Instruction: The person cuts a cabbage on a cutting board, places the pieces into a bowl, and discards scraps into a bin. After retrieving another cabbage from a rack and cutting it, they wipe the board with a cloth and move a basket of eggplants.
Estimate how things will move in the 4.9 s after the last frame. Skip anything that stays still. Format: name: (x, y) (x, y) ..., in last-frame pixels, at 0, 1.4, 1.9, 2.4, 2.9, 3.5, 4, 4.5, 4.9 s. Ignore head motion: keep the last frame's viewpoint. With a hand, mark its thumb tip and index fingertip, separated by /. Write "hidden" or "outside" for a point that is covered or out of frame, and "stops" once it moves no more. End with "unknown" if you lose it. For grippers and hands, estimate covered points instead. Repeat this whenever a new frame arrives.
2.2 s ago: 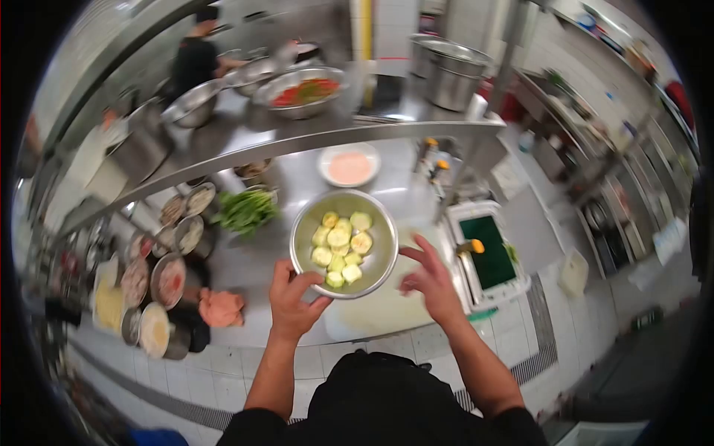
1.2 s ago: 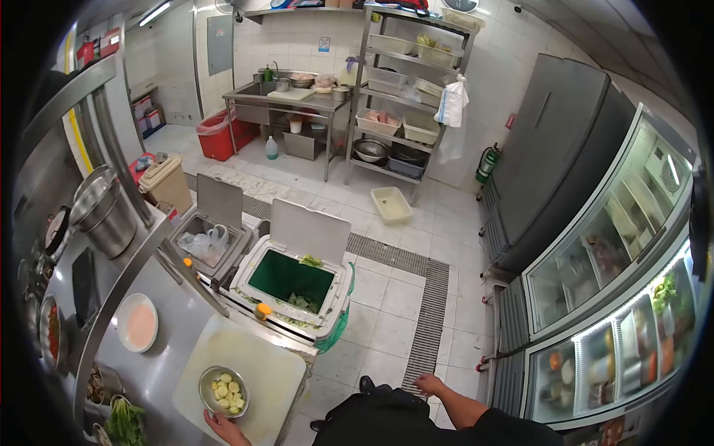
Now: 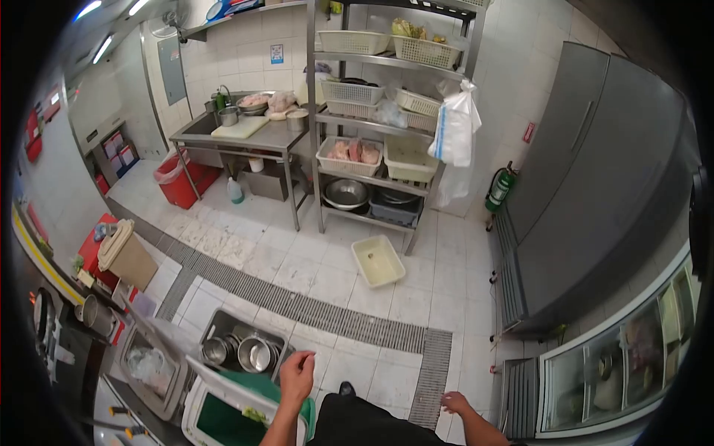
white basket of eggplants: (354, 94) (354, 94) (356, 92) (358, 86) (358, 81) (353, 81) (351, 130) (388, 147) (397, 148)
left hand: (311, 356)/(312, 353) (340, 86)/(338, 74) (339, 91)/(336, 86) (342, 88)/(336, 84) (342, 76)/(336, 67) (326, 80)/(327, 83) (316, 148)/(317, 152) (367, 158)/(367, 155) (382, 151)/(381, 148)
right hand: (437, 401)/(437, 396) (418, 106)/(427, 99) (416, 95)/(421, 93) (421, 99)/(426, 96) (417, 100)/(423, 95) (383, 84)/(384, 87) (385, 138)/(381, 136) (426, 154)/(426, 156) (428, 199)/(425, 205)

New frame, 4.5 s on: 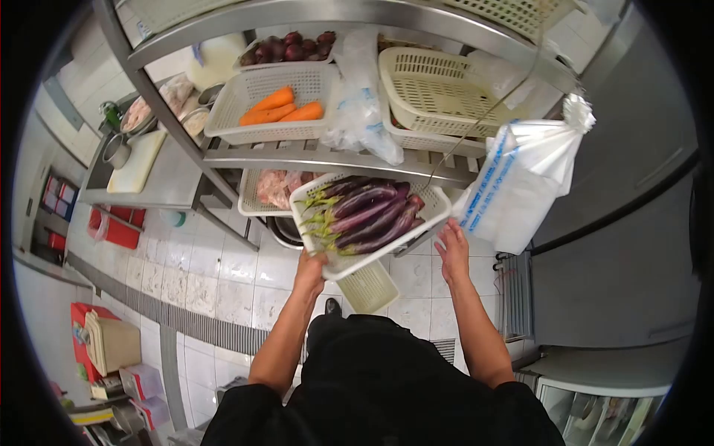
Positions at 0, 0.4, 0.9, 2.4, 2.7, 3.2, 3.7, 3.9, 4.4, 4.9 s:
white basket of eggplants: (366, 220) (382, 196) (298, 311) (363, 244) (404, 214) (413, 193) stops
cream tray with leaf scraps: (396, 194) (396, 195) (397, 196) (435, 362) (451, 363) (408, 324) (425, 316) (450, 319) (435, 323) (421, 321)
left hand: (327, 256)/(325, 234) (352, 207)/(349, 192) (277, 381)/(259, 359) (332, 286)/(326, 262) (395, 239)/(379, 230) (318, 305)/(312, 300) (291, 384)/(291, 385) (314, 368)/(314, 367) (316, 334)/(313, 331) (320, 328)/(318, 323)
right hand: (444, 229)/(442, 221) (440, 289)/(433, 290) (407, 188)/(404, 193) (421, 410)/(423, 406) (437, 409)/(438, 405) (423, 348)/(424, 349) (443, 346)/(446, 344) (463, 348)/(463, 350) (446, 349)/(445, 351) (432, 346)/(432, 349)

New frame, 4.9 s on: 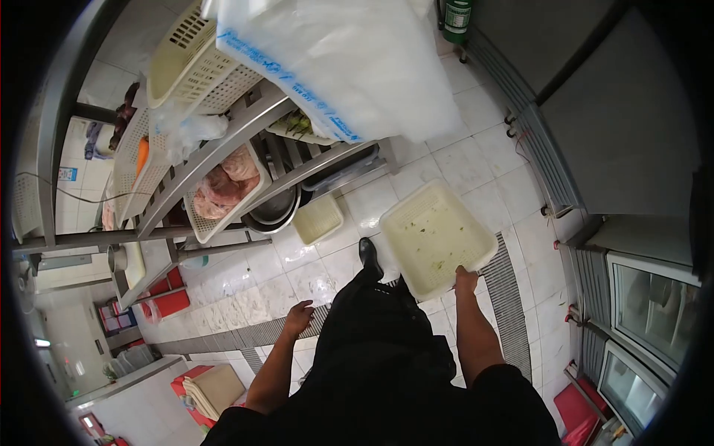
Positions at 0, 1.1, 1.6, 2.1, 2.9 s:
cream tray with leaf scraps: (437, 239) (421, 143) stops
left hand: (312, 306)/(312, 300) (312, 317)/(310, 310) (294, 326)/(294, 322) (192, 254)/(193, 244) (113, 158)/(111, 157)
right hand: (459, 265)/(463, 266) (452, 275)/(452, 276) (479, 285)/(478, 283) (392, 246)/(390, 239) (350, 237)/(356, 230)

